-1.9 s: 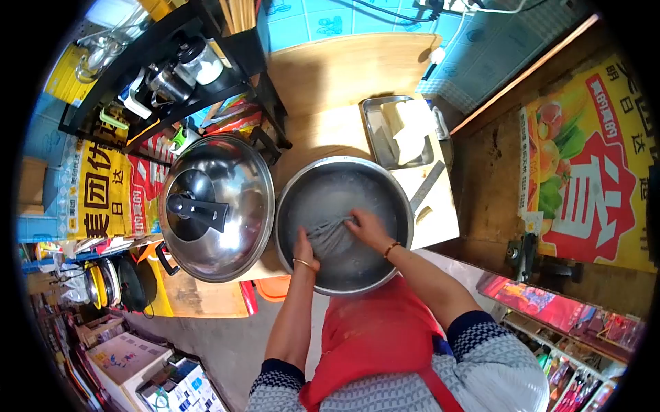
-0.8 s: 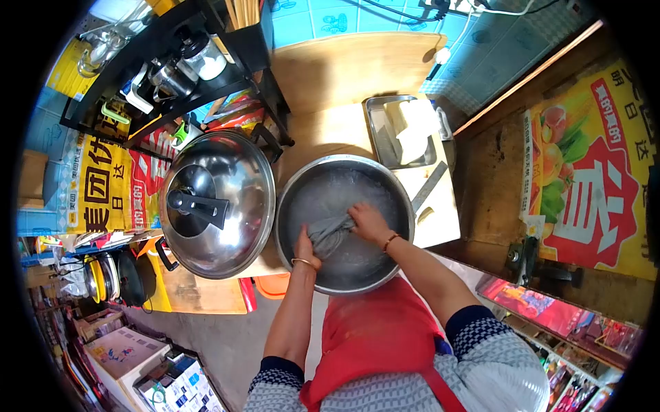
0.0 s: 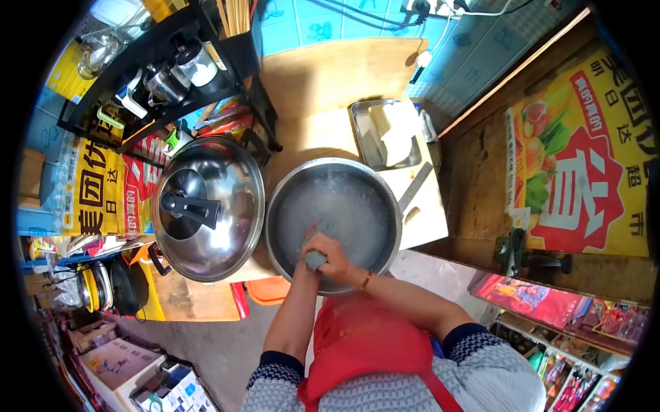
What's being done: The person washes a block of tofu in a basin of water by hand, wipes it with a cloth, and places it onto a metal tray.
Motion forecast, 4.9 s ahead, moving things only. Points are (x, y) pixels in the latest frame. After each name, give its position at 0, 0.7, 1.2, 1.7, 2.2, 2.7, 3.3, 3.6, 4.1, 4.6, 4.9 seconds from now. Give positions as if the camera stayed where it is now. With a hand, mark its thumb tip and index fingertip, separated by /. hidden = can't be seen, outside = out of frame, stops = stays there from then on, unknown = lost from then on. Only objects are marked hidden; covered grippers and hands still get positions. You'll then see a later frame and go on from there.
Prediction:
grey cloth: (315, 259) (322, 234) (314, 239) (319, 218) (341, 247) (335, 243) (340, 256) (322, 265) (331, 253) (343, 263) (329, 240)
left hand: (309, 230)/(321, 226) (323, 243)/(308, 222) (326, 253)/(321, 235) (315, 223)/(307, 202) (323, 253)/(332, 233) (333, 238)/(334, 228) (322, 247)/(331, 231) (328, 253)/(327, 246) (335, 263)/(336, 260) (327, 253)/(341, 235) (327, 246)/(327, 239)
right hand: (316, 261)/(308, 249) (349, 233)/(341, 221) (347, 231)/(342, 220) (334, 211)/(317, 220) (332, 230)/(325, 229) (338, 244)/(336, 238) (345, 270)/(329, 262) (326, 242)/(323, 240) (333, 252)/(329, 245) (329, 265)/(335, 264) (328, 254)/(331, 248)

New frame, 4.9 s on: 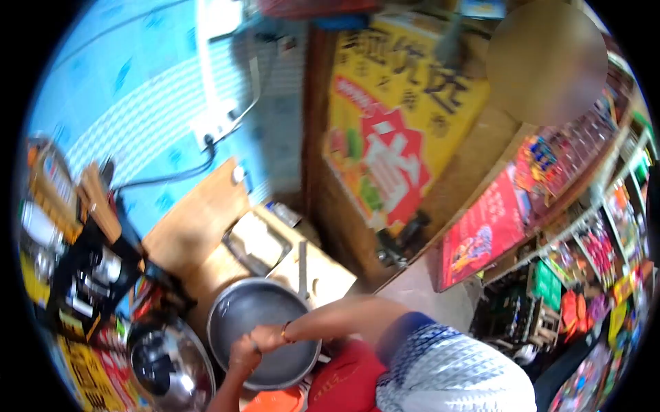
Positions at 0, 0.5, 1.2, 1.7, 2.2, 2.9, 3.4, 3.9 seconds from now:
grey cloth: (255, 343) (255, 339) (236, 353) (242, 348) (250, 342) (259, 342) (257, 337) (248, 340)
left hand: (258, 348)/(255, 343) (238, 335)/(252, 338) (216, 327)/(223, 331) (231, 320)/(237, 328) (230, 318)/(237, 325) (240, 327)/(243, 327) (234, 333)/(238, 332) (223, 338)/(223, 329)
right hand: (259, 352)/(259, 347) (260, 352)/(263, 349) (235, 349)/(236, 356) (245, 362)/(251, 361) (245, 355)/(252, 351) (254, 350)/(255, 341) (262, 348)/(260, 330) (252, 322)/(250, 324)

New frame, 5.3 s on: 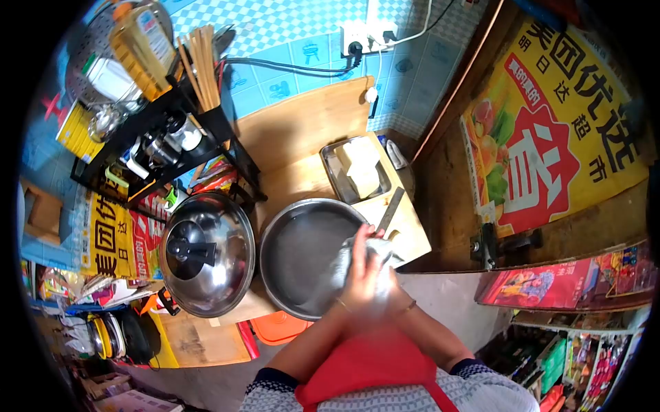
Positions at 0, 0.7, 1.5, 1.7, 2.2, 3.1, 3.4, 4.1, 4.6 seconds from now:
grey cloth: (363, 264) (421, 254) (431, 233) (414, 225) (363, 244) (292, 275) (332, 251) (291, 297) (299, 290)
small tofu block: (343, 178) (349, 167) (354, 162) (346, 190) (307, 271) (298, 303) (305, 298) (322, 317) (322, 315)
left hand: (373, 257)/(370, 229) (359, 149)/(349, 161) (364, 160)/(353, 159) (322, 189)/(337, 182) (271, 270)/(291, 256) (276, 296)/(285, 272) (303, 314)/(280, 268) (319, 332)/(287, 271) (317, 318)/(291, 261)
right hand: (386, 244)/(372, 234) (429, 248)/(431, 236) (431, 230)/(434, 218) (430, 246)/(428, 226) (356, 234)/(358, 217) (312, 285)/(297, 264) (342, 242)/(327, 231) (312, 300)/(289, 295) (315, 291)/(301, 285)

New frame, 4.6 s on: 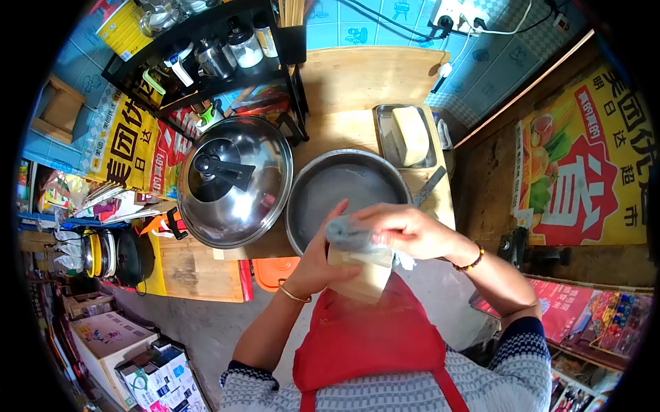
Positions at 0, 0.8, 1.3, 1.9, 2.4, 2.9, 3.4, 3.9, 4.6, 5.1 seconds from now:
grey cloth: (356, 235) (394, 215) (386, 227) (404, 202) (410, 244) (409, 243) (409, 222) (392, 219) (386, 242) (405, 248)
small tofu block: (360, 270) (357, 220) (368, 198) (361, 217) (381, 235) (357, 239) (356, 224) (356, 218) (371, 217) (376, 219)
left hand: (358, 271)/(343, 203) (344, 217)/(358, 197) (332, 199)/(373, 187) (389, 240)/(379, 206) (371, 235)/(337, 170) (340, 256)/(363, 216) (330, 214)/(350, 203) (338, 213)/(362, 198) (346, 214)/(373, 203) (347, 211)/(364, 194)
right hand: (375, 240)/(358, 231) (420, 215)/(408, 196) (389, 251)/(376, 234) (424, 224)/(413, 188) (420, 199)/(386, 206) (415, 211)/(399, 207) (428, 220)/(417, 196) (382, 260)/(372, 236) (397, 267)/(378, 254) (421, 256)/(401, 236)

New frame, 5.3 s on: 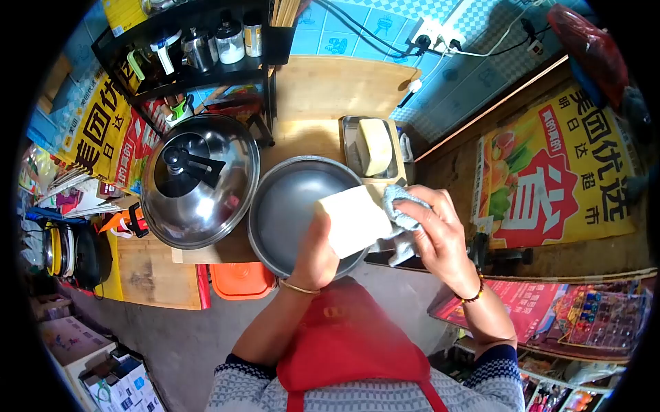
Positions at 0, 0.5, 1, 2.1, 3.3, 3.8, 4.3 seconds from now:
grey cloth: (402, 218) (356, 224) (387, 217) (416, 223) (379, 232) (370, 206) (415, 232)
small tofu block: (353, 219) (351, 234) (350, 235) (328, 231) (341, 237) (331, 200) (317, 132)
left hand: (331, 212)/(345, 196) (362, 247)/(339, 201) (348, 246)/(329, 203) (337, 247)/(334, 219) (347, 223)/(344, 205) (335, 193)/(343, 186) (317, 117)/(320, 120)
right hand: (410, 230)/(396, 207) (374, 244)/(355, 225) (390, 240)/(371, 213) (419, 229)/(412, 205) (391, 213)/(385, 202) (370, 250)/(356, 236) (447, 219)/(418, 212)

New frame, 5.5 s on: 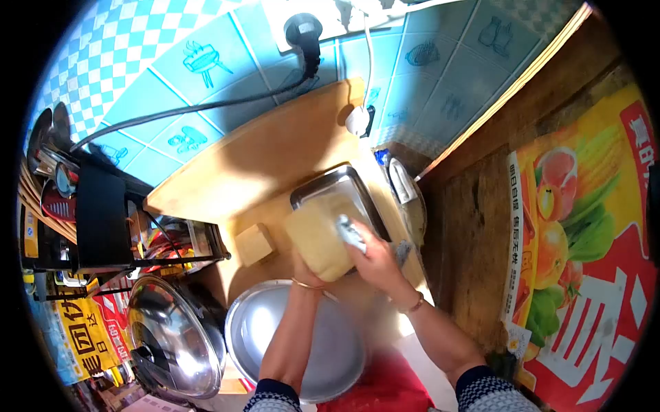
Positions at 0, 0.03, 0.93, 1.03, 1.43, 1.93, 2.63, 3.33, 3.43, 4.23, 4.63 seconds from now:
grey cloth: (361, 239) (356, 247) (334, 226) (330, 230) (330, 242) (327, 249) (319, 200) (350, 230) (337, 216) outside outside
large tofu block: (323, 236) (316, 241) (260, 388) (264, 389) (269, 391) (276, 390) (279, 392) (277, 389) (278, 388) outside outside
left hand: (303, 227)/(322, 215) (296, 232)/(315, 219) (170, 371)/(173, 356) (163, 373)/(165, 357) (161, 376)/(162, 361) (201, 379)/(206, 365) (224, 378)/(229, 364) (242, 373)/(250, 358) (246, 375)/(253, 359) outside outside
right hand: (350, 247)/(350, 222) (349, 250)/(348, 223) (320, 224)/(310, 212) (325, 235)/(312, 225) (336, 244)/(320, 235) (339, 255)/(322, 247) (326, 203)/(314, 190) (355, 234)/(343, 229) (340, 213)/(332, 208) outside/(309, 396) outside

